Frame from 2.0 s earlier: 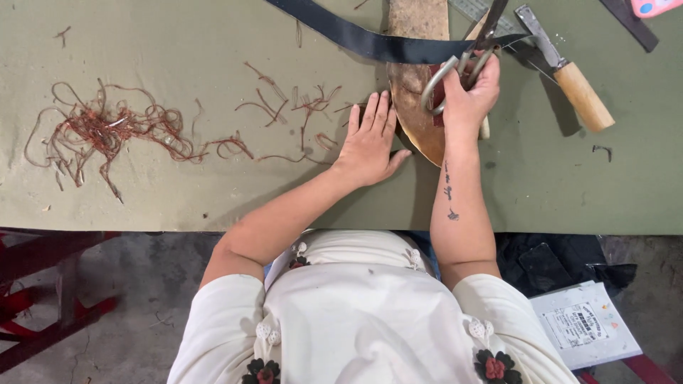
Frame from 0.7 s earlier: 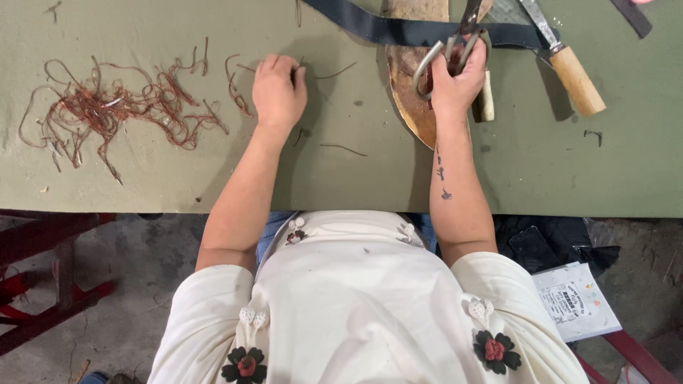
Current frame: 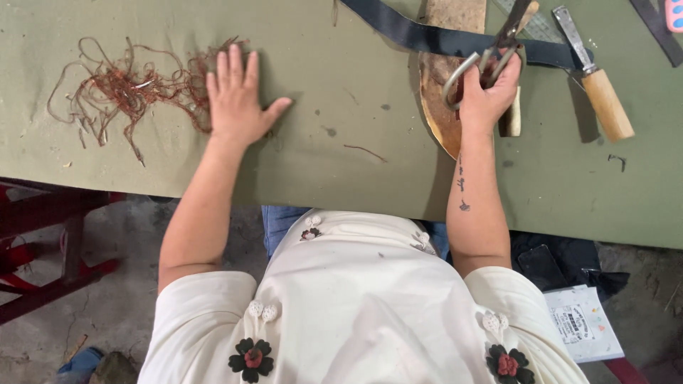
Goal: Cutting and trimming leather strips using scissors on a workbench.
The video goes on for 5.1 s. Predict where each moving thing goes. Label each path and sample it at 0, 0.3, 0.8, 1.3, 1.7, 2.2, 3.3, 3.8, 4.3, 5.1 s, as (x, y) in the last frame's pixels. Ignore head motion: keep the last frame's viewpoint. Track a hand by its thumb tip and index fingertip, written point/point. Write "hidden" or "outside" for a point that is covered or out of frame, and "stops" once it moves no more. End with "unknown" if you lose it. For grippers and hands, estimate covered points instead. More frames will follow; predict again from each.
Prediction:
large metal scissors: (499, 47) (501, 46) (503, 39) (503, 45) (503, 48) (503, 46) (504, 51) (510, 47) (510, 48) (516, 49)
tangle of brown thread scraps: (133, 90) (115, 79) stops
left hand: (291, 98)/(253, 50) (287, 103)/(250, 59) (363, 186)/(353, 134) (290, 143)/(275, 116) (328, 174)/(315, 128) (281, 129)/(267, 96) (342, 2)/(336, 10) outside outside (128, 8)/outside
right hand: (475, 59)/(492, 51) (478, 59)/(494, 50) (477, 58)/(493, 50) (479, 62)/(496, 52) (477, 65)/(496, 55) (479, 61)/(494, 54) (473, 64)/(497, 57) (479, 63)/(496, 59) (478, 63)/(496, 59) (486, 67)/(505, 59)

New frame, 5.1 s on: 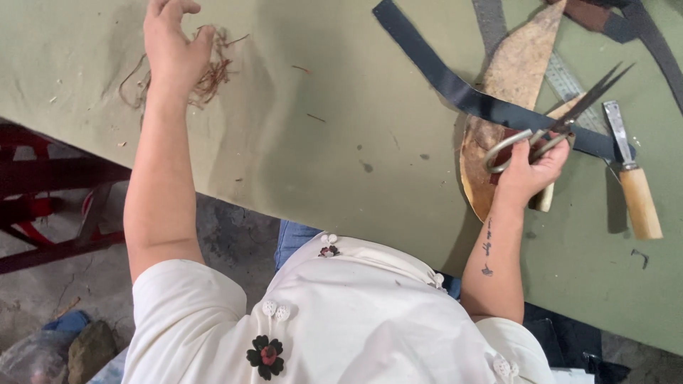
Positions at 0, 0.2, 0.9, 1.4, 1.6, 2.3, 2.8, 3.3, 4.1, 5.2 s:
large metal scissors: (557, 126) (540, 125) (539, 129) (548, 128) (546, 126) (555, 142) (508, 212) (468, 223) (407, 203) (390, 189)
brown leather strip with grey backing: hidden hidden hidden hidden hidden (379, 17) (428, 49) (430, 38) (401, 67) (394, 116)
single length of brown thread: hidden hidden hidden hidden outside (296, 65) (370, 82) (322, 100) (295, 94) hidden
left hand: (211, 25)/(196, 12) (316, 20)/(314, 13) outside outside outside/(407, 2) (249, 93)/(250, 95) (357, 79)/(353, 70) (426, 71)/(417, 66) (345, 94)/(345, 101) (362, 150)/(355, 151)
right hand: (524, 135)/(545, 132) (511, 134)/(532, 129) (504, 139)/(522, 139) (515, 136)/(533, 135) (517, 135)/(532, 134) (525, 143)/(549, 138) (480, 212)/(502, 197) (450, 256)/(442, 209) (421, 230)/(385, 212) (429, 222)/(365, 203)

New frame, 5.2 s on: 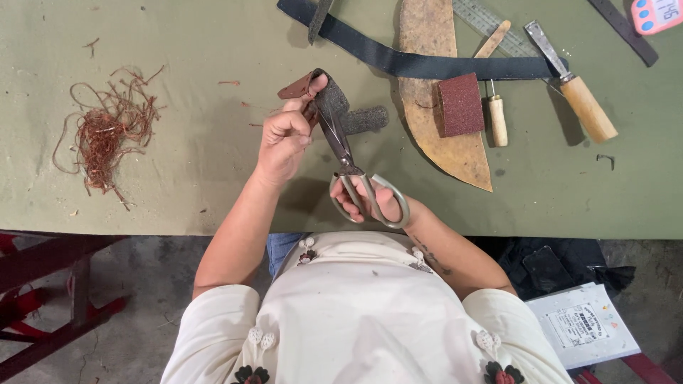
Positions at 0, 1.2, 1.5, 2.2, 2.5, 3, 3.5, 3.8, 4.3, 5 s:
large metal scissors: (350, 171) (353, 174) (358, 167) (352, 170) (358, 162) (350, 170) (356, 173) (356, 179) (390, 137) (460, 100)
brown leather strip with grey backing: (329, 98) (347, 102) (351, 97) (344, 94) (351, 118) (330, 114) (335, 124) (305, 111) (352, 150) (336, 123)
single length of brown thread: hidden hidden hidden hidden hidden (281, 101) (289, 102) (251, 69) (333, 104) (311, 119)
left hand: (308, 141)/(303, 144) (342, 165)/(333, 166) (328, 155)/(323, 156) (335, 118)/(332, 124) (334, 129)/(332, 127) (255, 92)/(293, 89) (303, 105)/(307, 91) (275, 96)/(262, 82) (341, 115)/(340, 105) (252, 116)/(263, 87)
right hand: (394, 191)/(333, 192) (409, 192)/(342, 208) (393, 192)/(331, 195) (377, 206)/(332, 184) (390, 206)/(337, 181) (372, 190)/(335, 201) (361, 203)/(341, 201) (349, 213)/(346, 210) (367, 141)/(371, 121) (425, 122)/(435, 99)

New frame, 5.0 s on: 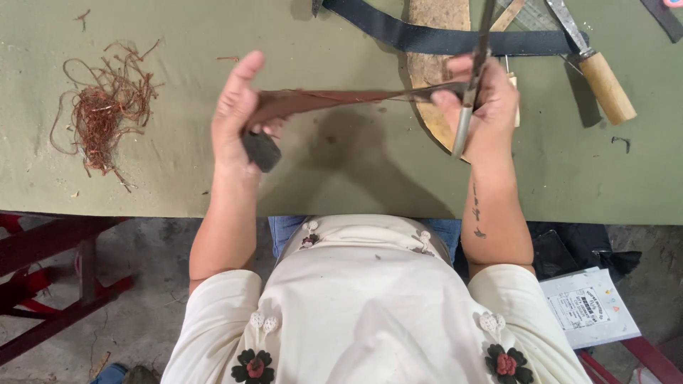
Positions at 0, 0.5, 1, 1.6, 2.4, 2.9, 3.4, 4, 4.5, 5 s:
large metal scissors: (475, 75) (411, 88) (443, 93) (421, 125) (409, 142) (398, 151) (372, 167) (390, 150) (392, 153) (393, 146)
brown leather strip with grey backing: (341, 99) (359, 112) (337, 122) (339, 110) (273, 127) (288, 108) (300, 91) (309, 85) (312, 90) (317, 93)
single length of brown thread: (315, 95) (326, 75) (327, 74) (327, 78) (265, 61) stops
left hand: (253, 91)/(263, 61) (346, 124)/(344, 108) (381, 122)/(377, 121) (375, 111)/(362, 119) (362, 122)/(338, 116) (331, 71)/(320, 92) (321, 75)/(328, 65) (352, 99)/(349, 88) (368, 105)/(375, 89) (374, 100)/(377, 105)
right hand: (436, 99)/(448, 74) (385, 117)/(388, 100) (417, 113)/(421, 101) (401, 144)/(401, 131) (423, 188)/(382, 156) (405, 188)/(377, 171) (389, 193)/(365, 189) (417, 176)/(373, 179) (416, 181)/(373, 179) (417, 175)/(372, 166)

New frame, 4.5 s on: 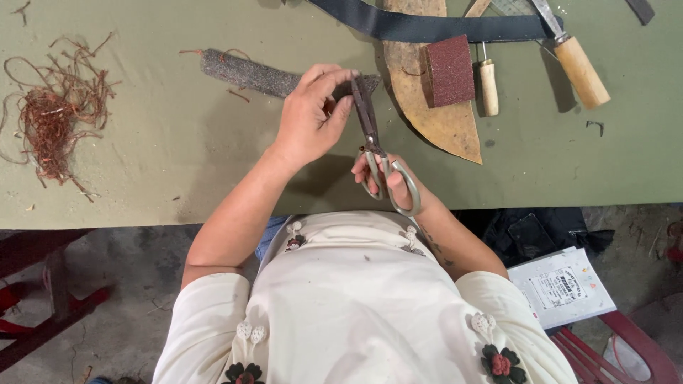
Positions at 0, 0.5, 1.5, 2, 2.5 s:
large metal scissors: (374, 146) (375, 139) (451, 104) (453, 97) (501, 102)
brown leather strip with grey backing: (286, 83) (292, 86) (411, 94) (389, 82) (445, 89)
single length of brown thread: (237, 53) (237, 53) (363, 101) (289, 105) (119, 131)
left hand: (346, 97)/(353, 80) (353, 92)/(356, 97) (326, 117)/(330, 127) (255, 101)/(258, 110) outside
right hand: (400, 176)/(356, 174) (400, 169)/(354, 160) (486, 145)/(415, 128) (495, 147)/(414, 121) (536, 140)/(461, 119)

